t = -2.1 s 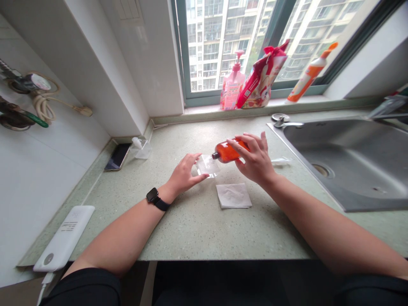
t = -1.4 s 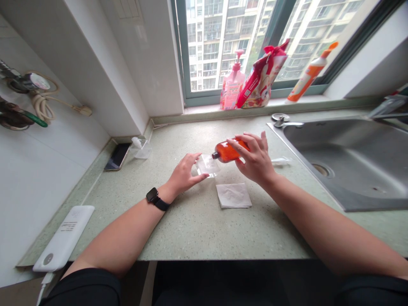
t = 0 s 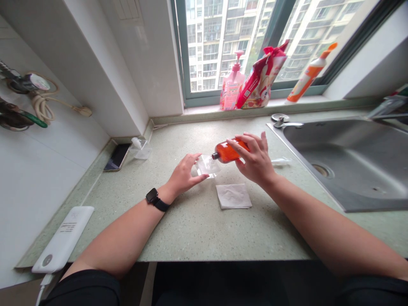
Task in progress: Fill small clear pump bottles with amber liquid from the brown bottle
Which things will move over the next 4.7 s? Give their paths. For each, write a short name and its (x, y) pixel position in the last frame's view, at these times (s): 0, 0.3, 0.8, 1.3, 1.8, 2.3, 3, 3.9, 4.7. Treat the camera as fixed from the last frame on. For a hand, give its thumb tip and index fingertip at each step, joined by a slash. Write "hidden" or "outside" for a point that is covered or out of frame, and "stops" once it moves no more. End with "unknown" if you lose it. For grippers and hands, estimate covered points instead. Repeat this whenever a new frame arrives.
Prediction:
amber brown bottle: (231, 150) (231, 151) (231, 150) (231, 150) (231, 150) (231, 150) (231, 150) (229, 152) (245, 141)
left hand: (208, 176)/(204, 155) (208, 176)/(204, 155) (208, 176)/(204, 155) (208, 176)/(204, 155) (208, 175)/(204, 156) (208, 176)/(203, 156) (208, 176)/(204, 156) (206, 177)/(199, 159) (202, 172)/(194, 156)
right hand: (237, 156)/(228, 140) (238, 156)/(227, 140) (237, 156)/(228, 140) (238, 156)/(228, 140) (238, 156)/(227, 140) (238, 156)/(228, 140) (238, 157)/(227, 140) (235, 159)/(227, 139) (237, 151)/(248, 133)

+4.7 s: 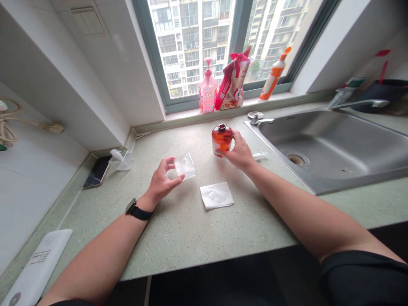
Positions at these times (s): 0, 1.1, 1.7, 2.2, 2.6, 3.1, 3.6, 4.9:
small clear square bottle: (185, 167) (190, 170) (190, 170) (191, 172) (192, 174) (190, 173) (191, 175) (186, 171)
folded white tissue: (217, 196) (217, 196) (212, 162) (194, 161) (192, 165) (190, 169) (193, 177) (197, 168)
left hand: (184, 176)/(175, 161) (189, 180)/(181, 165) (190, 181)/(182, 164) (191, 184)/(184, 163) (191, 185)/(185, 164) (192, 185)/(186, 165) (192, 188)/(187, 167) (194, 184)/(178, 168)
right hand: (217, 151)/(225, 134) (221, 185)/(219, 181) (218, 157)/(214, 153) (206, 167)/(197, 169) (204, 170)/(198, 176) (201, 177)/(188, 172) (201, 182)/(188, 179) (203, 173)/(189, 167)

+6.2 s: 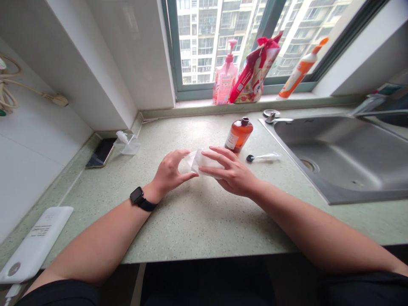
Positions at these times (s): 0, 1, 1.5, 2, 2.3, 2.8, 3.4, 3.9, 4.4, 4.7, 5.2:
folded white tissue: (204, 162) (213, 183) stops
white pump head with tube: (268, 157) (268, 157) (268, 157) (278, 154) (275, 152) (257, 154) (233, 149) (216, 154) (207, 157) (205, 154) (198, 146)
left hand: (199, 175)/(191, 155) (193, 169)/(185, 154) (193, 170)/(188, 154) (194, 170)/(188, 154) (194, 169)/(188, 153) (193, 170)/(188, 154) (196, 172)/(190, 155) (199, 174)/(193, 153) (202, 176)/(197, 154) (202, 175)/(196, 154) (199, 173)/(193, 154)
right hand: (213, 173)/(198, 171) (230, 157)/(225, 151) (266, 155)/(265, 146) (270, 162)/(268, 157) (268, 160)/(267, 155) (251, 159)/(252, 157) (232, 154)/(235, 150) (225, 154)/(227, 152) (219, 164)/(223, 140) (207, 163)/(211, 140) (201, 157)/(195, 142)

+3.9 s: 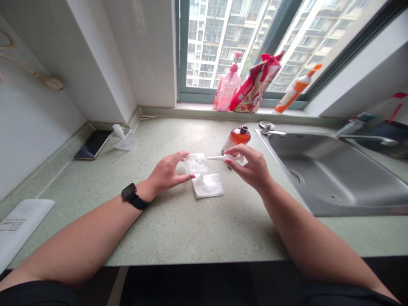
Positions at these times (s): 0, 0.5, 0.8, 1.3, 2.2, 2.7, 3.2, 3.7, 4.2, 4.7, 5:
white pump head with tube: (226, 158) (221, 160) (211, 158) (201, 149) (203, 148) (202, 148) (204, 147) (203, 147) stops
right hand: (223, 159)/(225, 157) (217, 168)/(223, 145) (205, 166)/(211, 144) (199, 160)/(194, 144) (195, 158)/(193, 152) (196, 158)/(189, 152) (212, 148)/(201, 150) (213, 153)/(205, 140) (208, 156)/(197, 146) (224, 142)/(213, 146) (197, 165)/(196, 148)

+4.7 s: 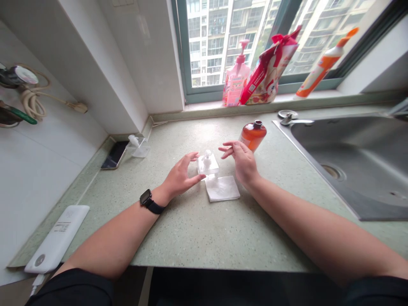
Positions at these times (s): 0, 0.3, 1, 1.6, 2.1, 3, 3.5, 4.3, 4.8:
small clear square bottle: (207, 166) (206, 167) (206, 166) (207, 166) (207, 167) (257, 120) (267, 131) (275, 140) (271, 143)
white pump head with tube: (208, 155) (207, 155) (209, 154) (209, 155) (210, 156) (298, 87) (289, 110) (284, 123) (277, 129)
left hand: (206, 177)/(200, 154) (206, 177)/(200, 154) (207, 177)/(201, 153) (207, 176)/(203, 155) (208, 178)/(202, 153) (197, 167)/(196, 153) (198, 169)/(198, 157) (199, 171)/(201, 160) (198, 174)/(203, 161)
right hand: (235, 141)/(224, 146) (208, 167)/(206, 150) (207, 162)/(209, 155) (207, 163)/(203, 158) (206, 163)/(205, 160) (265, 107)/(255, 102) unknown

